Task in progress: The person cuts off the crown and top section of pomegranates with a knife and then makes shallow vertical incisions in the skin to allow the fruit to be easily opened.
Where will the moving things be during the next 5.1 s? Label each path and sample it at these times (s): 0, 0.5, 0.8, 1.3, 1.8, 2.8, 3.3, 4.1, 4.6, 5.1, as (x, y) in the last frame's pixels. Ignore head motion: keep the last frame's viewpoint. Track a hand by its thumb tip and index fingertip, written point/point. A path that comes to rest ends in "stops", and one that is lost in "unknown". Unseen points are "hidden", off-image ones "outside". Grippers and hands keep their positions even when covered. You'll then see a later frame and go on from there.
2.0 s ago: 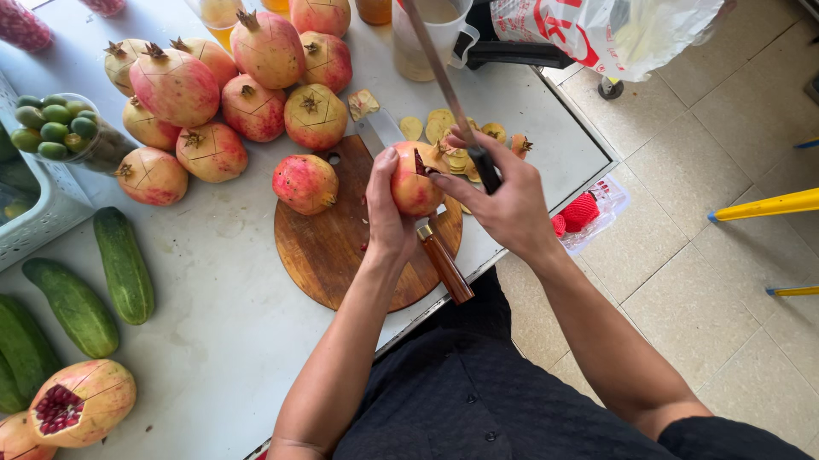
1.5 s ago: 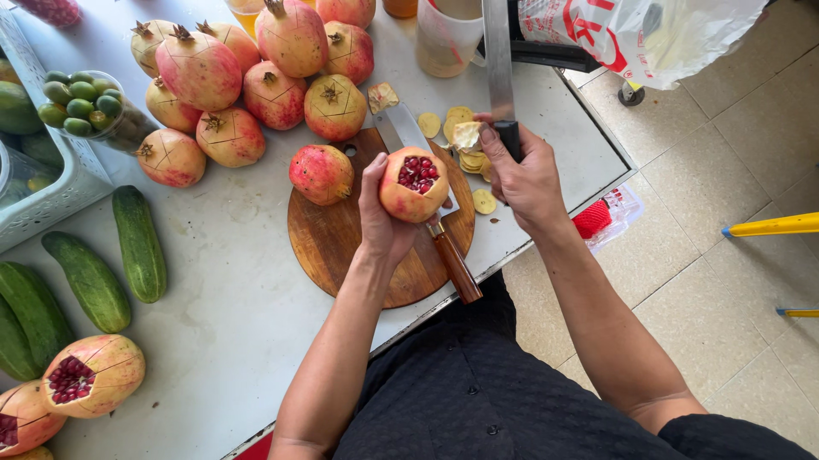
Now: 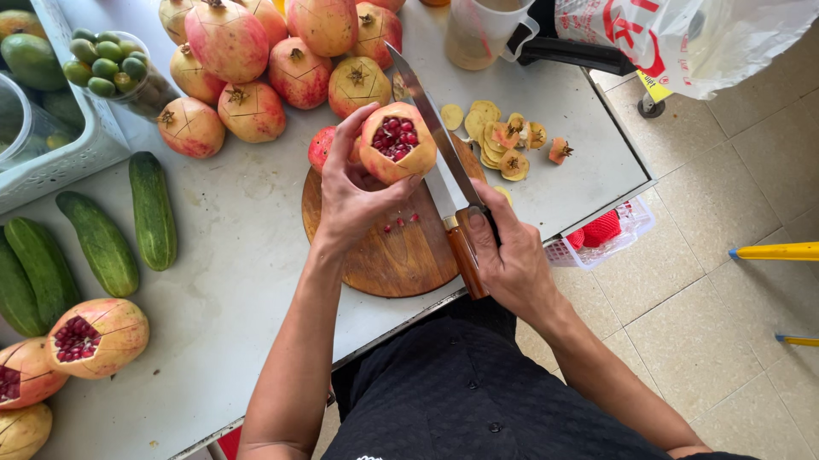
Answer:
pink-yellow pomegranate: (397, 143) (394, 136) (414, 152) (377, 124) (391, 131) (398, 141) (402, 144) (345, 101) (397, 142) (393, 144)
black-handled knife: (444, 147) (432, 163) (429, 141) (448, 198) (431, 162) (432, 150) (433, 164) (462, 216) (435, 160) (428, 172)
left hand: (419, 180)/(377, 101) (405, 175)/(368, 93) (420, 191)/(394, 104) (386, 161)/(345, 76) (402, 173)/(365, 81) (421, 190)/(377, 94) (427, 188)/(381, 96) (336, 125)/(329, 86) (425, 187)/(379, 91) (414, 190)/(370, 96)
right hand: (469, 214)/(467, 177) (459, 227)/(460, 188) (458, 211)/(459, 171) (474, 253)/(472, 214) (462, 225)/(461, 185) (465, 222)/(462, 184) (459, 230)/(460, 187) (483, 259)/(479, 222) (465, 230)/(466, 191) (459, 238)/(459, 195)

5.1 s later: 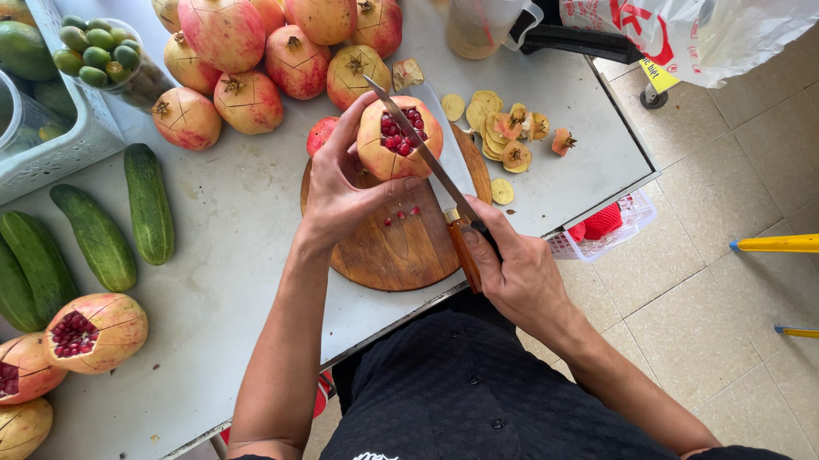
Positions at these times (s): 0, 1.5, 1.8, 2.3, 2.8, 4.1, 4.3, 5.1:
pink-yellow pomegranate: (399, 138) (408, 124) (397, 122) (354, 110) (404, 132) (360, 97) (389, 109) (334, 87)
black-handled knife: (434, 166) (445, 154) (444, 167) (479, 181) (433, 145) (467, 204) (451, 165) (451, 209)
left hand: (419, 184)/(377, 88) (433, 176)/(386, 69) (418, 168)/(372, 73) (385, 136)/(347, 78) (432, 180)/(386, 78) (378, 133)/(331, 53) (416, 154)/(365, 60) (339, 110)/(301, 53)
right hand: (464, 234)/(465, 191) (474, 226)/(477, 181) (473, 234)/(475, 192) (489, 243)/(492, 203) (461, 222)/(464, 176) (487, 258)/(489, 218) (480, 237)/(483, 197) (479, 257)/(476, 217)

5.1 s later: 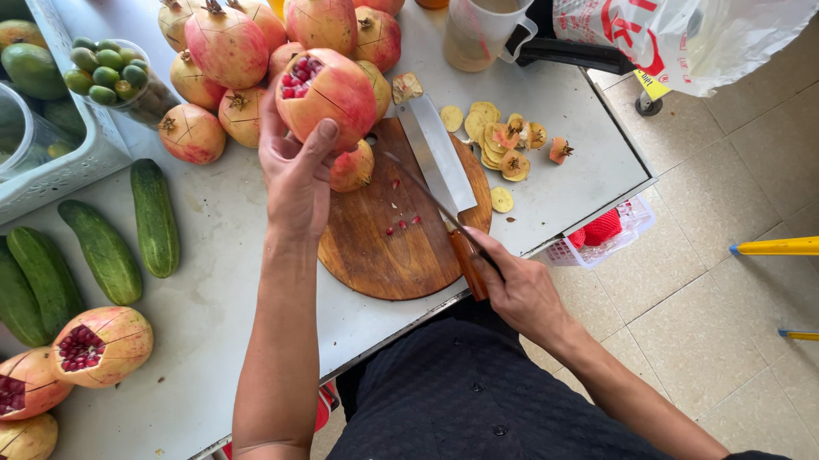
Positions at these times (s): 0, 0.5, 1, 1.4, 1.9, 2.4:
pink-yellow pomegranate: (326, 100) (371, 136) (388, 140) (409, 153) (350, 117) (385, 138)
black-handled knife: (445, 215) (440, 169) (427, 171) (420, 146) (465, 226) (434, 169)
left hand: (331, 121)/(294, 68) (412, 177)/(354, 88) (411, 186)/(366, 93) (426, 198)/(390, 108) (352, 148)/(310, 82) (413, 183)/(366, 97)
right hand: (475, 261)/(470, 222) (467, 237)/(469, 197) (460, 237)/(459, 195) (456, 219)/(457, 176) (484, 266)/(481, 226) (464, 239)/(464, 197)

